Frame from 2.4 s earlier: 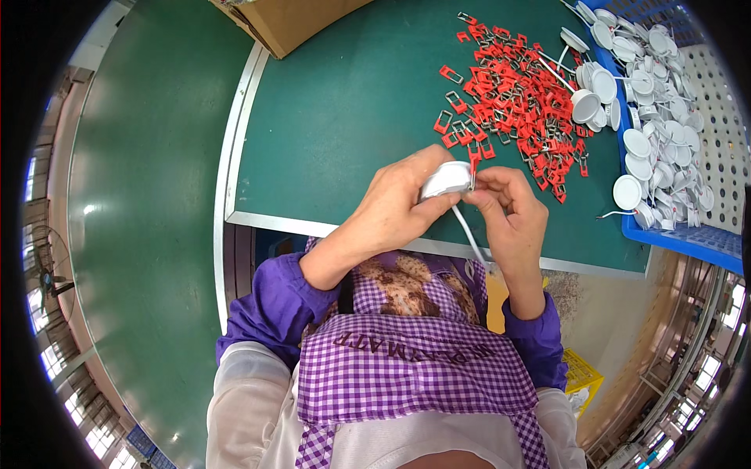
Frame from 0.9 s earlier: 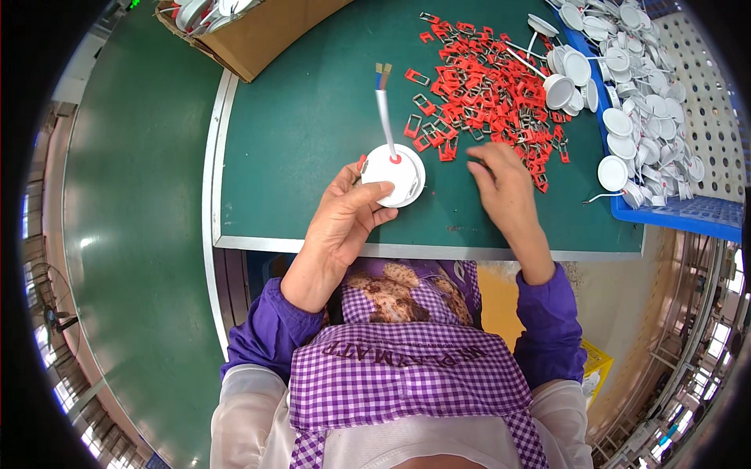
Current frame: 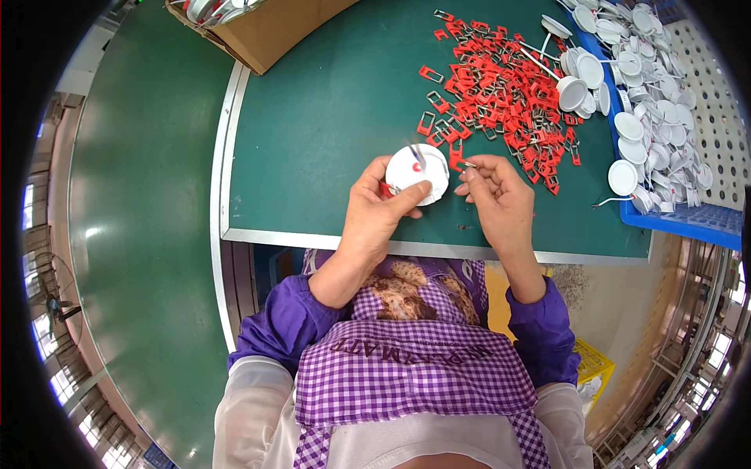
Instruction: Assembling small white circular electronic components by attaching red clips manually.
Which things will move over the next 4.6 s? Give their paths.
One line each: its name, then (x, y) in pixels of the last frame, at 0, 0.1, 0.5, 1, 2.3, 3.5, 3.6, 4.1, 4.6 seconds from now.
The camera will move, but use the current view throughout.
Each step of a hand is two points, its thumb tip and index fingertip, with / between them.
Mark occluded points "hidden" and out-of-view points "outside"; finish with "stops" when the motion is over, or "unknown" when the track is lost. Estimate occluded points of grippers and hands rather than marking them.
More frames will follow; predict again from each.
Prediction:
white round light with cable: (418, 175) (419, 175) (419, 177) (427, 179) (419, 228) outside outside stops
red spring clip: (459, 163) (456, 166) (448, 174) (452, 172) (452, 199) hidden hidden hidden hidden
white round light with cable: (571, 94) (571, 94) (571, 94) (571, 94) (571, 94) (571, 94) (571, 94) (563, 92) (596, 116)
left hand: (429, 184)/(414, 164) (431, 186)/(417, 167) (433, 188)/(411, 182) (439, 190)/(433, 167) (450, 224)/(439, 210) outside outside (519, 67)/(526, 36) (446, 7)/outside
right hand: (469, 173)/(469, 164) (465, 177)/(464, 169) (457, 188)/(457, 181) (458, 186)/(458, 179) (454, 211)/(451, 196) (471, 201)/(468, 194) (511, 187)/(509, 180) (556, 87)/(593, 69) (418, 183)/(421, 133)

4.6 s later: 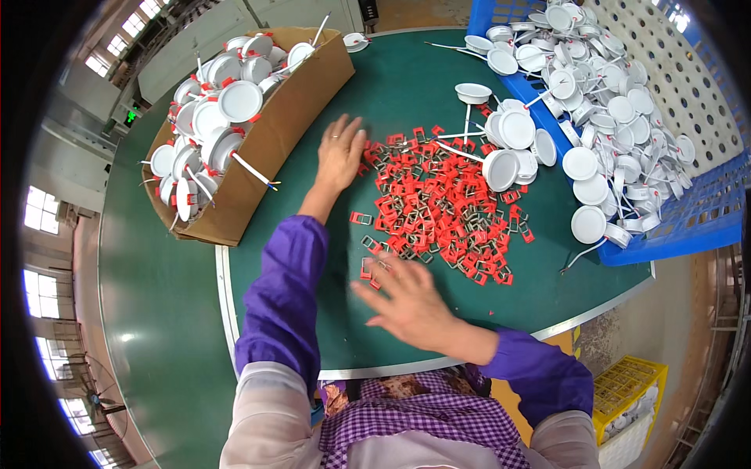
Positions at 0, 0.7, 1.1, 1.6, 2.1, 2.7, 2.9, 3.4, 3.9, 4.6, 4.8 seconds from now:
pile of red spring clips: (440, 205) (498, 213) (501, 216) (491, 209) stops
cardboard box of white lights: (241, 127) (241, 127) (241, 127) (241, 127) (241, 127) (239, 129) (242, 128) (207, 187) (169, 280) (139, 299) (151, 291)
red spring clip: hidden hidden hidden hidden hidden hidden hidden hidden (237, 182) (302, 185) (366, 197)
left hand: (364, 133)/(357, 118) (467, 132)/(468, 153) (453, 179)/(440, 157) (356, 259)/(349, 239) (249, 278)/(247, 267) (176, 186)/(179, 189) (176, 187)/(181, 191) (150, 264)/(152, 272) (145, 354)/(149, 356) (230, 305)/(216, 293) (178, 228)/(159, 217)
right hand: (375, 317)/(363, 280) (447, 248)/(443, 232) (461, 281)/(465, 259) (457, 301)/(457, 282) (414, 303)/(408, 286) (358, 261)/(352, 239) (333, 190)/(336, 160) (240, 189)/(268, 148) (212, 284)/(200, 252) (321, 183)/(316, 166) (377, 205)/(372, 183)

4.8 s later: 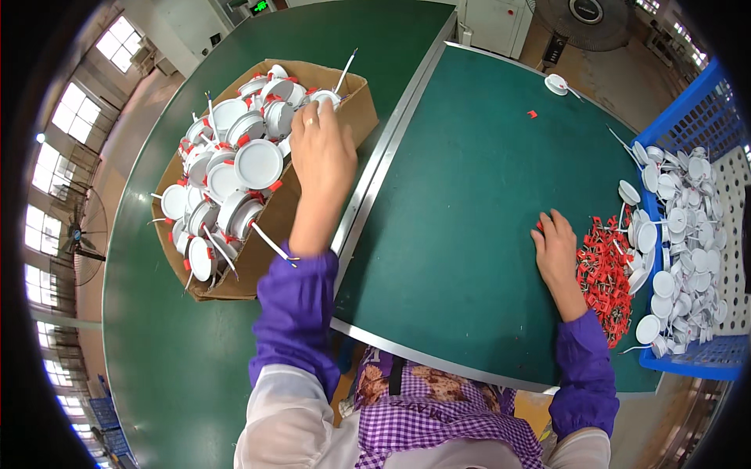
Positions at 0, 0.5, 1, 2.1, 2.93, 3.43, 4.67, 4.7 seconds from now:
pile of red spring clips: (604, 278) (604, 278) (604, 278) (598, 276) (590, 280) (578, 283) stops
cardboard box of white lights: (256, 176) (253, 146) (259, 165) (243, 151) stops
blue plastic crate of white lights: (698, 229) (698, 229) (698, 229) (698, 229) (698, 229) (731, 249) (723, 254) (723, 254)
red spring clip: (540, 224) (552, 233) (551, 236) hidden hidden hidden hidden hidden
left hand: (345, 132)/(331, 106) (303, 95)/(290, 89) (369, 114)/(359, 93) (575, 320)/(606, 268) (579, 316)/(594, 278) (694, 110)/(678, 68) unknown
right hand: (534, 233)/(540, 213) (503, 286)/(510, 264) (514, 249)/(516, 231) (586, 319)/(617, 313) (627, 344)/(647, 337) (645, 352)/(644, 360) (645, 351)/(645, 348) (645, 350)/(645, 348)

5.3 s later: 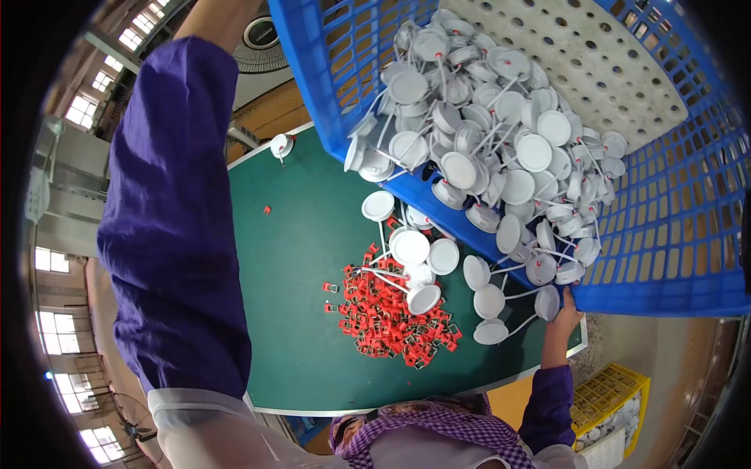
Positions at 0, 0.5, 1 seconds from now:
blue plastic crate of white lights: (522, 129) (491, 127) (501, 130)
right hand: (567, 287)/(574, 281) (553, 281)/(563, 274) (556, 297)/(569, 281)

